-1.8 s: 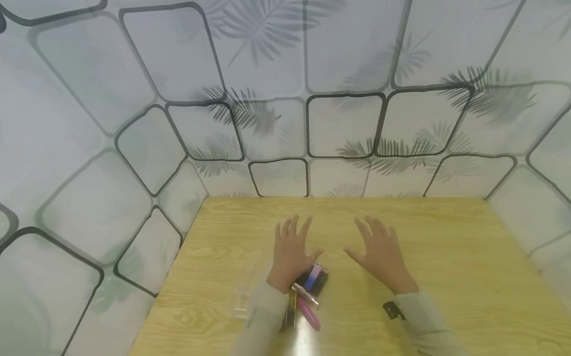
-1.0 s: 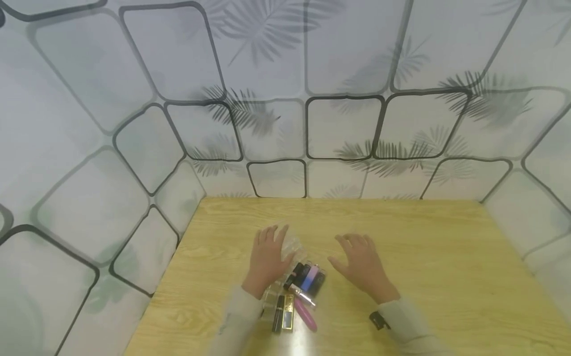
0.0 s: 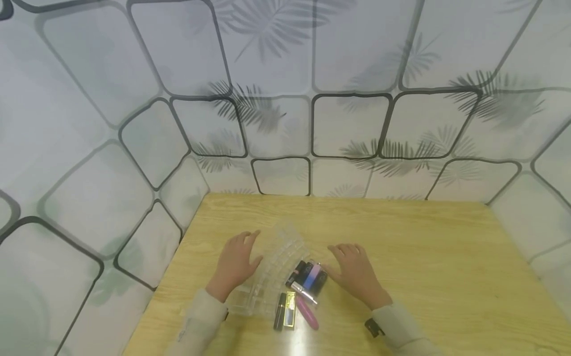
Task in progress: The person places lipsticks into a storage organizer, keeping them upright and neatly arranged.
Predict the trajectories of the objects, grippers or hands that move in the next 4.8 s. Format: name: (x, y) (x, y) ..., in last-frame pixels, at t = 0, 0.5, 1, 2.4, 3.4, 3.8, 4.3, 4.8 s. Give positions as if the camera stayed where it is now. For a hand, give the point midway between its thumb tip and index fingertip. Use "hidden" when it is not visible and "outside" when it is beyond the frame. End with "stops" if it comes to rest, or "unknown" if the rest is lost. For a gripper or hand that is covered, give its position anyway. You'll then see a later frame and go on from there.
right hand: (325, 256) (323, 260) (319, 268) (300, 291) (302, 312) (299, 315) (296, 322) (301, 317)

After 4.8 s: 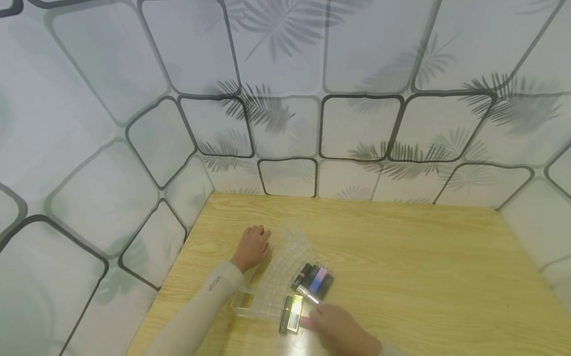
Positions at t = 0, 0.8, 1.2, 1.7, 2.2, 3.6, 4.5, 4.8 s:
pink lipstick: (306, 321) (311, 288) (313, 270) (307, 236) (303, 235) stops
right hand: (308, 322) (309, 305) (311, 272) (305, 239) (302, 237) (300, 238) (311, 247) (305, 271)

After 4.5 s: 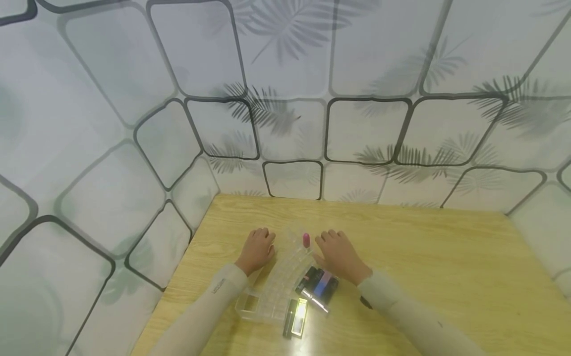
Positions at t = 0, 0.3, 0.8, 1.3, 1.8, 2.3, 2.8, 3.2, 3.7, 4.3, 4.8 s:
square gold lipstick: (299, 317) (299, 317) (299, 317) (298, 320) (302, 318) (303, 318) (303, 315) (301, 302) (299, 284) (297, 262) (301, 245)
right hand: (316, 250) (309, 274) (302, 319) (300, 321) (304, 322) (302, 326) (303, 327) (301, 324) (299, 306) (299, 268) (301, 246)

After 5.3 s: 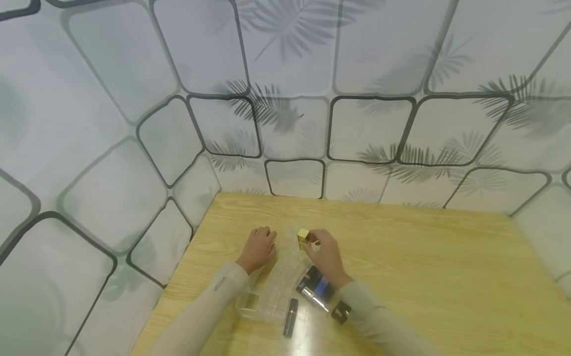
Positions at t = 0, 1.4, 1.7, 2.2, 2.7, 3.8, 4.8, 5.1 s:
right hand: (304, 241) (300, 242) (300, 242) (299, 246) (300, 247) (305, 283) (314, 298) (313, 301)

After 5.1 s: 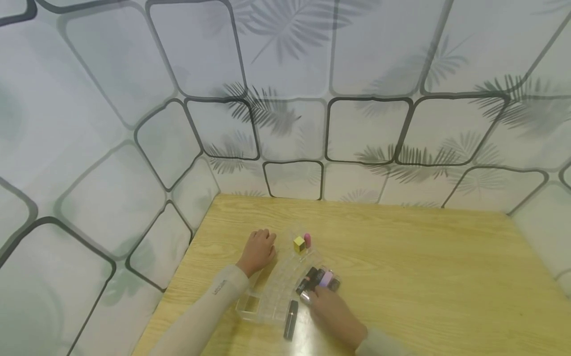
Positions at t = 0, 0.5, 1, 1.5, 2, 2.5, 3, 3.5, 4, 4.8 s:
slim silver lipstick: (307, 297) (306, 297) (305, 299) (308, 277) (316, 256) (317, 250) (319, 254) (324, 257) (323, 259) (322, 244)
left hand: (273, 243) (273, 243) (272, 244) (272, 244) (272, 244) (272, 244) (272, 244) (288, 239) (319, 258) (320, 249)
right hand: (313, 303) (312, 303) (311, 302) (312, 279) (316, 259) (316, 253) (317, 255) (324, 257) (321, 261) (328, 239)

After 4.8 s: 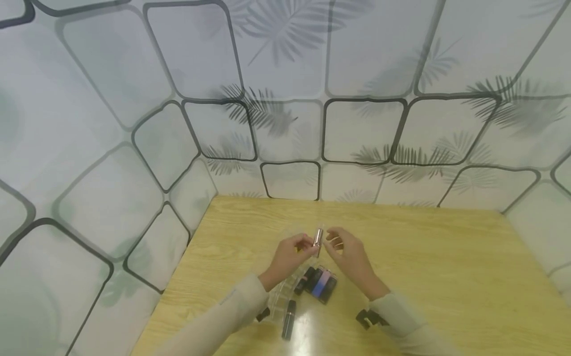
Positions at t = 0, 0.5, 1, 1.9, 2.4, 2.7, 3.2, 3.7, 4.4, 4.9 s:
slim silver lipstick: (319, 242) (315, 241) (312, 240) (297, 246) (292, 249) (291, 250) stops
left hand: (317, 248) (314, 247) (298, 248) (274, 239) stops
right hand: (325, 238) (311, 238) (310, 240) (295, 249) (290, 251) (289, 252) (288, 253) (289, 254) (290, 253) (299, 260)

